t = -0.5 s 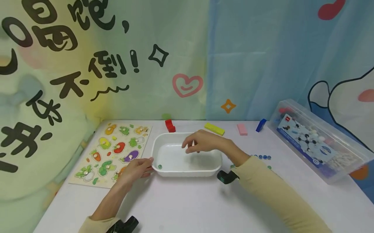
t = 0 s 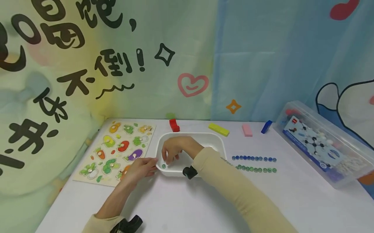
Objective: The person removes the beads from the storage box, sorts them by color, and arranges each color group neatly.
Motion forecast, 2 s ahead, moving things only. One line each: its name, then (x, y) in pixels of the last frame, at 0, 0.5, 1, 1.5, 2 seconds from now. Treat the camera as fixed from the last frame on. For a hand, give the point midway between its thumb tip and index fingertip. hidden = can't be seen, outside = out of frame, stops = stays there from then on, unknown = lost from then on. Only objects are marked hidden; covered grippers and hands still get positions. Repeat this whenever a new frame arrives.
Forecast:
green glass bead: (164, 166) (174, 159) (184, 152) (255, 147) (280, 170)
right hand: (172, 162) (171, 163) (191, 150) (258, 148) (283, 169)

